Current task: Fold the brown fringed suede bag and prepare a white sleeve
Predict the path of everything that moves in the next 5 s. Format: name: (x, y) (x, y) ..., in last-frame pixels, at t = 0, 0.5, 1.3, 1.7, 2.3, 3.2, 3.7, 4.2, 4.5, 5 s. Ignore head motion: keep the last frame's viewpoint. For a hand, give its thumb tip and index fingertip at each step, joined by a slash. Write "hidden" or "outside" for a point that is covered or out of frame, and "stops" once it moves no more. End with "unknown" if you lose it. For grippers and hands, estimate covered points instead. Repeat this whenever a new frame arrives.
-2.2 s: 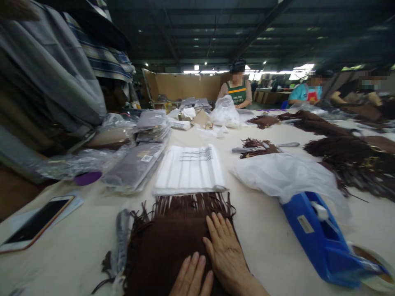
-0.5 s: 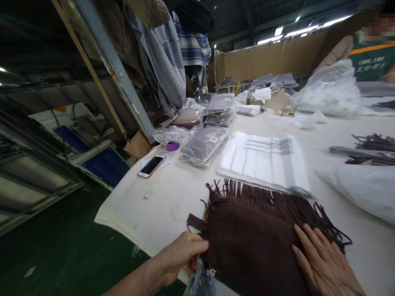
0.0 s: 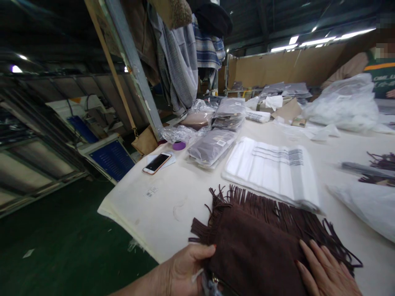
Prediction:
brown fringed suede bag: (262, 251) (259, 250) (274, 254) (267, 256) (269, 260) (267, 259) (269, 262) (268, 260) (267, 261) (273, 262)
left hand: (217, 250)/(229, 263) (219, 217)/(233, 221) outside/(284, 278) (212, 252)/(214, 254) (222, 256)/(219, 257) (191, 239)/(198, 229) (214, 240)/(219, 237) (224, 223)/(220, 232) (207, 252)/(206, 252) (229, 265)/(228, 265)
right hand: (311, 279)/(293, 261) (311, 278)/(292, 259) (309, 275)/(292, 256) (308, 275)/(292, 254) (305, 272)/(299, 246) (310, 276)/(293, 258) (306, 274)/(298, 247) (308, 276)/(292, 252) (309, 277)/(294, 255) (309, 274)/(299, 248)

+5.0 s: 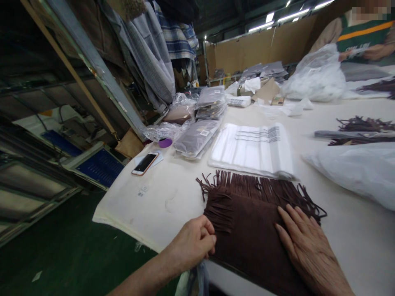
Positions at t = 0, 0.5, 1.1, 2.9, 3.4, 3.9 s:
brown fringed suede bag: (253, 229) (251, 229) (250, 225) (249, 213) (255, 215) (259, 219)
left hand: (213, 238)/(213, 239) (203, 238)/(211, 233) (226, 244)/(235, 242) (210, 184)/(214, 187) (236, 208)/(237, 191) (215, 180)/(211, 180)
right hand: (283, 231)/(277, 213) (281, 230)/(278, 210) (283, 233)/(274, 214) (281, 231)/(279, 209) (281, 230)/(278, 209) (340, 223)/(332, 213)

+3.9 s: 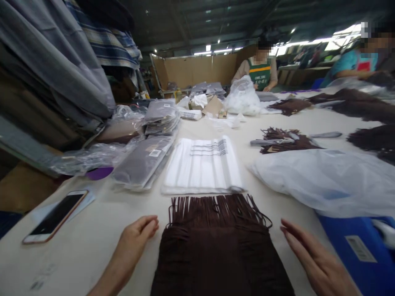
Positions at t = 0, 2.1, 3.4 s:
brown fringed suede bag: (219, 255) (213, 278) (214, 246)
right hand: (280, 237)/(273, 224) outside outside

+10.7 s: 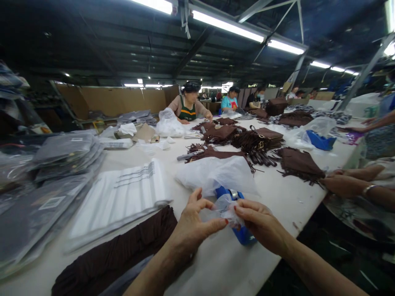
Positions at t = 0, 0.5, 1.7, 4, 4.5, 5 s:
small clear plastic bag: (223, 214) (203, 247) (166, 254) hidden (139, 256) (139, 256)
large translucent white plastic bag: (217, 175) (217, 175) hidden (201, 176) stops
left hand: (224, 220)/(218, 213) (201, 209)/(197, 219) (150, 239)/(152, 252) unknown
right hand: (235, 208)/(237, 220) (226, 209)/(224, 219) unknown

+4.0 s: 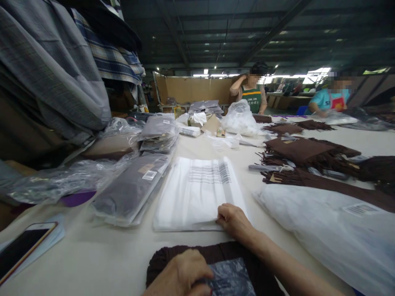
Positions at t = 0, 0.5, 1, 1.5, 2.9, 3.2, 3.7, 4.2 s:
white plastic sleeve with printed text: (199, 189) (200, 189) (201, 190) (203, 190) (206, 192) (207, 192) (208, 192) (206, 197)
right hand: (220, 219)/(219, 222) (214, 222)/(218, 221) (212, 222)/(219, 220) (215, 220)/(218, 224) (218, 222)/(220, 228) (216, 226)/(219, 227) (230, 218)/(224, 224) (261, 218)/(258, 213)

